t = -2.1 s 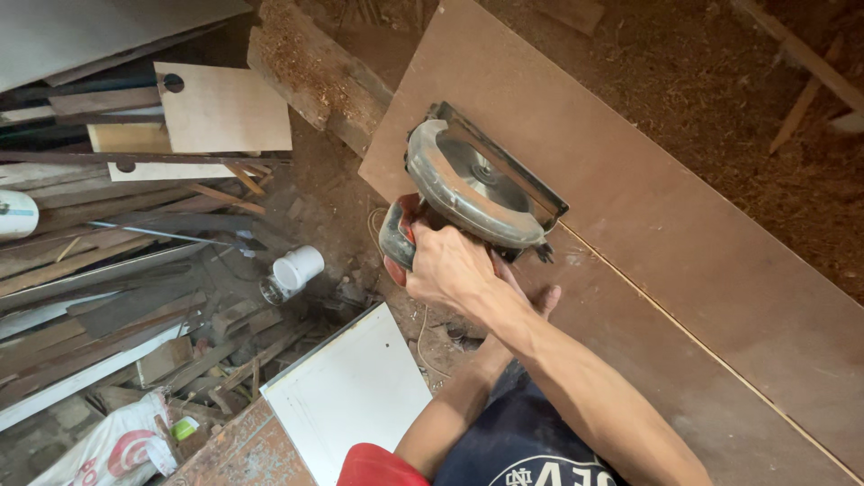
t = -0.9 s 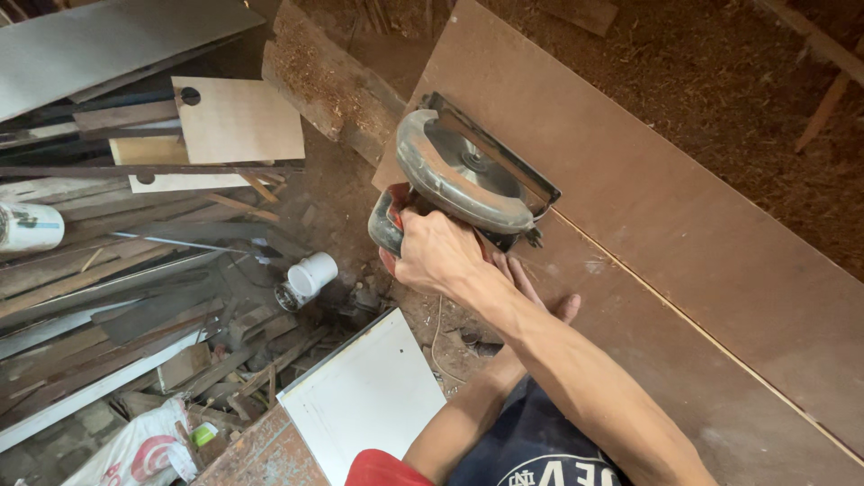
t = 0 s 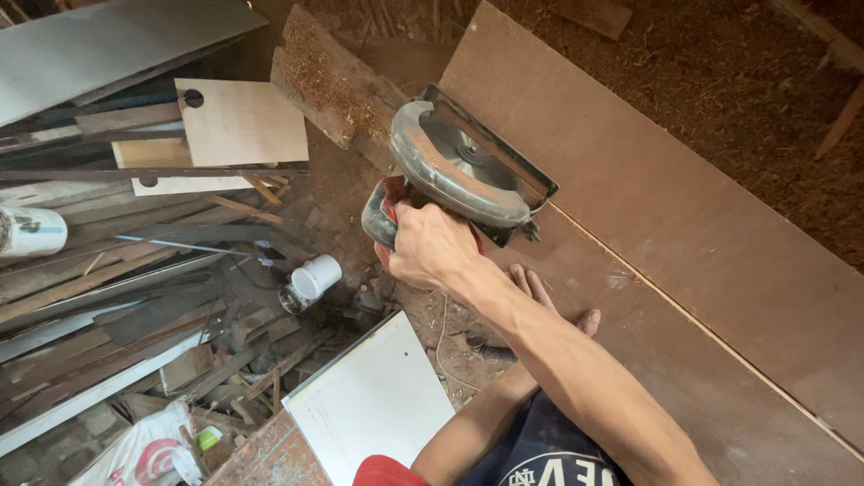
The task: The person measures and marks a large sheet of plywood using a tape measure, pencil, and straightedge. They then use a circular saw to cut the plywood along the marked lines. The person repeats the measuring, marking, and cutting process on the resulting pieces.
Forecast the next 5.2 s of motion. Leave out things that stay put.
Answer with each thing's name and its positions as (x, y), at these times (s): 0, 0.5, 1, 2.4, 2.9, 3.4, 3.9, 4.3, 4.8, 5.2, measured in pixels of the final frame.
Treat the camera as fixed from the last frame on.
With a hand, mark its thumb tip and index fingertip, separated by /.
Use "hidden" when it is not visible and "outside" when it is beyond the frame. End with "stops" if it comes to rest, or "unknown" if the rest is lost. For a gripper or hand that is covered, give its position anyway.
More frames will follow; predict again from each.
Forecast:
red and grey circular saw: (451, 175) (436, 169) (405, 157) outside outside outside outside outside outside outside
long plywood strip: (661, 364) (661, 364) (688, 376) (650, 299) stops
left hand: (597, 315)/(523, 276) (600, 317)/(527, 275) (600, 345)/(596, 306) outside outside outside outside outside (745, 481)/(740, 468) (758, 455)/(754, 443)
right hand: (385, 248)/(400, 217) (374, 242)/(394, 212) (362, 222)/(368, 202) outside outside outside outside (676, 480)/(683, 480) (689, 437)/(697, 439) (773, 466)/(776, 466)

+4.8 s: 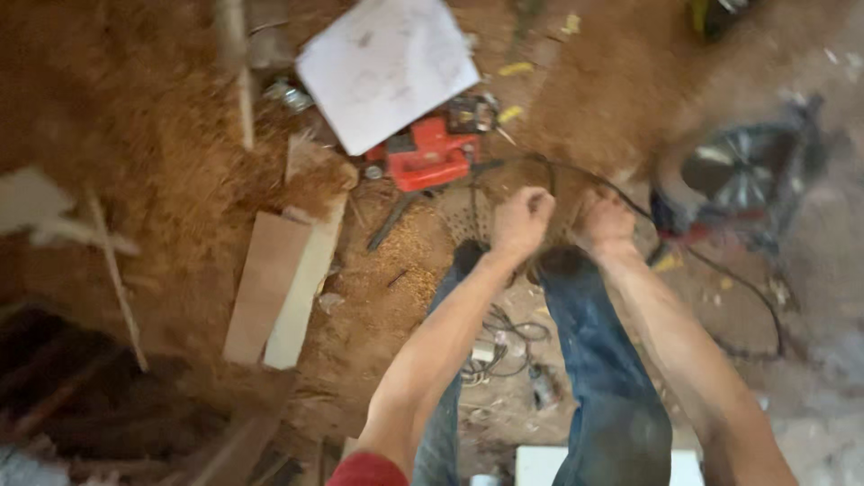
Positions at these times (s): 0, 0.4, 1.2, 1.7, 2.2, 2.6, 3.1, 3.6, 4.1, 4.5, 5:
long plywood strip: (154, 474) (154, 474) (154, 474) (154, 474) (154, 474) (154, 474) (154, 474) (154, 474) (151, 484) outside outside
yellow and black tape measure: (715, 14) (643, 135) (501, 370) (476, 454) (478, 462) (494, 384) (538, 360) outside outside outside outside
black pencil: (397, 278) (397, 278) (397, 278) (397, 278) (397, 278) (397, 278) (402, 276) (210, 419) (7, 380) outside outside
left hand: (550, 196)/(543, 192) (519, 164)/(513, 159) (475, 353)/(489, 335) outside/(469, 472) outside/(456, 466) (454, 414)/(460, 398) (494, 385)/(502, 376) outside outside outside outside
right hand: (596, 192)/(608, 172) (636, 47)/(650, 28) (485, 428)/(498, 397) outside/(457, 483) (428, 470)/(423, 455) (387, 339)/(389, 334) (390, 310)/(397, 306) outside outside outside outside

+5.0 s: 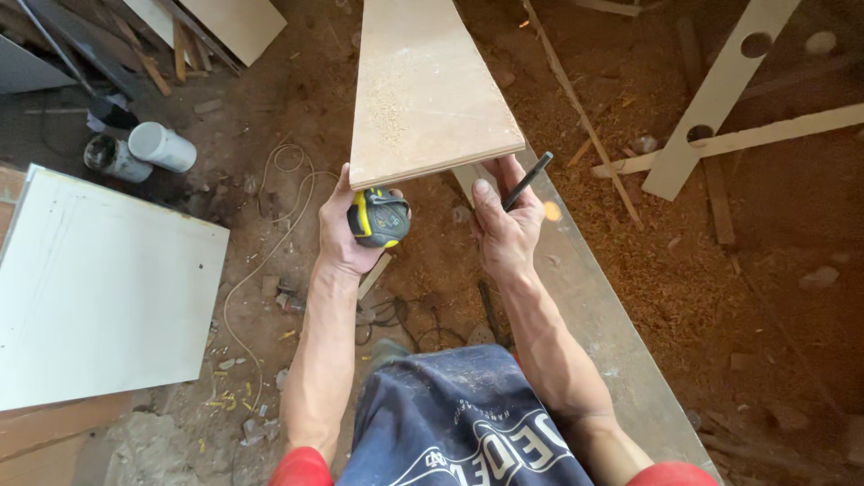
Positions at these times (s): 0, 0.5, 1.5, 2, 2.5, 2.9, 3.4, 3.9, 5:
long plywood strip: (425, 81) (464, 149) (497, 154) (495, 132) (459, 135) (471, 182) (489, 191) (472, 161) (472, 161)
yellow and black tape measure: (379, 217) (435, 273) hidden hidden (447, 313) (449, 318) (470, 281) (471, 334) (455, 213)
black pencil: (527, 181) (562, 249) hidden hidden hidden (560, 296) (592, 265) (575, 330) (489, 284)
left hand: (344, 169)/(379, 168) (435, 232)/(451, 237) (552, 280)/(520, 262) (548, 280)/(512, 258) (471, 283)/(460, 281) (468, 288)/(465, 292) (490, 235)/(496, 254) (489, 311)/(489, 317) (486, 229)/(479, 230)
right hand: (480, 185)/(499, 148) (537, 231)/(537, 221) (509, 268)/(495, 273) (499, 260)/(490, 270) (516, 280)/(514, 290) (540, 279)/(542, 281) (577, 261)/(580, 242) (559, 325)/(562, 320) (495, 240)/(498, 245)

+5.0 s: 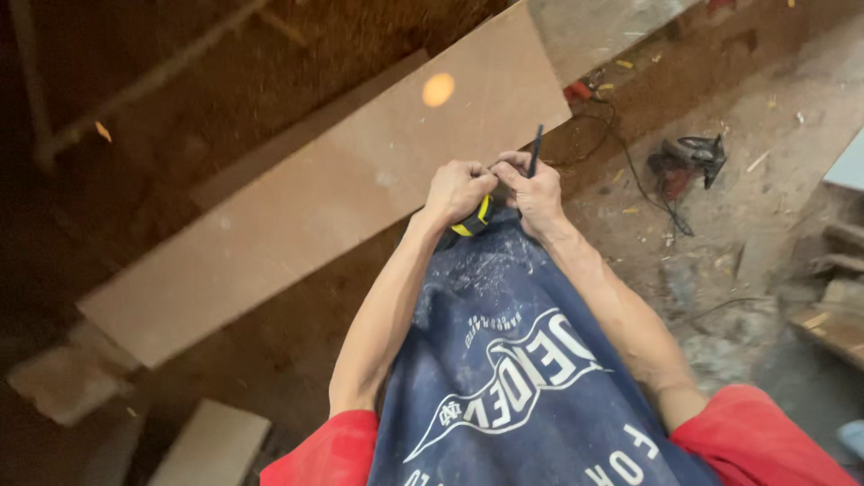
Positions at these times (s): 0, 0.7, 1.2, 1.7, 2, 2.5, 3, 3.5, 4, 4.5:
yellow and black tape measure: (473, 219) (465, 201) (323, 279) (223, 344) (223, 345) (221, 344) (222, 345) (221, 346) stops
black pencil: (535, 153) (614, 108) (518, 182) (307, 277) (281, 290) (265, 278) (263, 277) (262, 278) (267, 269) (396, 189)
left hand: (493, 178)/(487, 183) (483, 158)/(470, 168) (324, 247)/(320, 253) (212, 322)/(213, 325) (210, 320)/(212, 324) (209, 320)/(210, 326) (209, 320)/(208, 325) (208, 321)/(209, 326) (211, 325)/(213, 328) (235, 318)/(238, 329)
right hand: (504, 162)/(504, 155) (592, 104)/(580, 120) (518, 168)/(494, 164) (286, 278)/(288, 268) (264, 297)/(263, 289) (252, 292)/(253, 288) (251, 291)/(252, 287) (249, 291)/(250, 287) (247, 277)/(253, 273) (359, 199)/(371, 209)

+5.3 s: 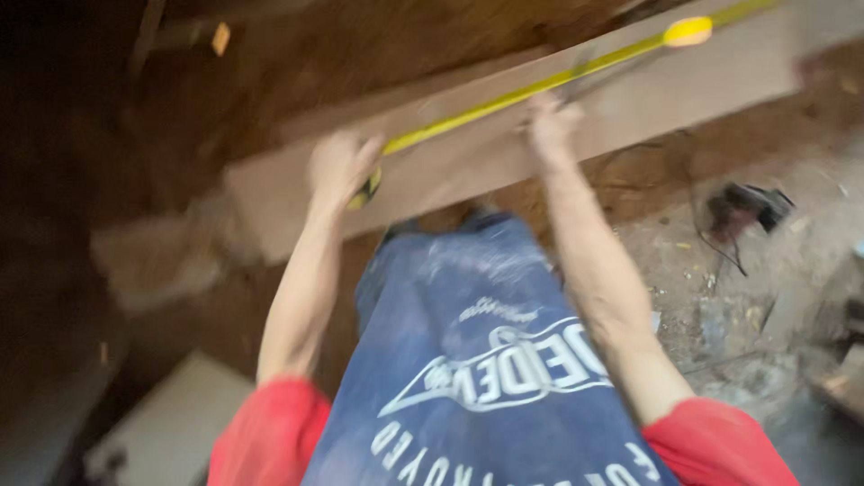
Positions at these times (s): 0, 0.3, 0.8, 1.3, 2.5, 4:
yellow and black tape measure: (363, 189) (381, 173) (386, 164) (387, 164) (420, 212) (638, 211)
black pencil: (567, 88) (513, 91) (413, 108) (414, 108) (529, 135) (638, 238)
left hand: (382, 143)/(364, 155) (364, 138)/(348, 147) (361, 139)/(348, 149) (361, 139)/(349, 149) (439, 162)/(425, 157) (629, 205)/(612, 211)
right hand: (541, 94)/(543, 112) (488, 108)/(478, 123) (388, 124)/(387, 121) (389, 125)/(390, 121) (507, 151)/(486, 171) (634, 221)/(619, 232)

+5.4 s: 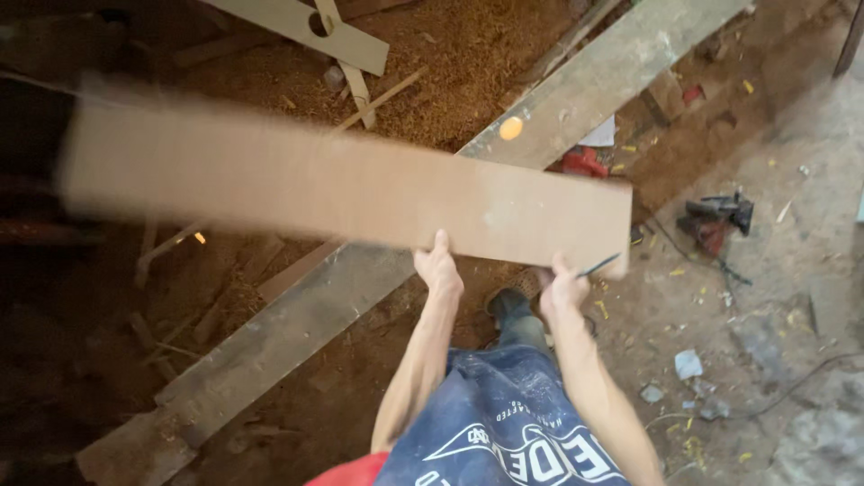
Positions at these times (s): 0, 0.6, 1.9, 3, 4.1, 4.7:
long plywood strip: (351, 186) (576, 111) (636, 35) stops
black pencil: (595, 267) (635, 173) (805, 63) hidden outside outside
try square with red handle: (691, 94) (691, 94) (691, 94) (675, 96) outside outside
left hand: (442, 228)/(433, 224) (547, 72)/(530, 86) (828, 25)/(816, 32) (705, 101)/(695, 105) outside (777, 25)/outside
right hand: (555, 255)/(560, 251) (599, 179)/(601, 192) (787, 66)/(787, 74) (679, 113)/(678, 114) (810, 9)/(833, 18) (778, 2)/(798, 15)

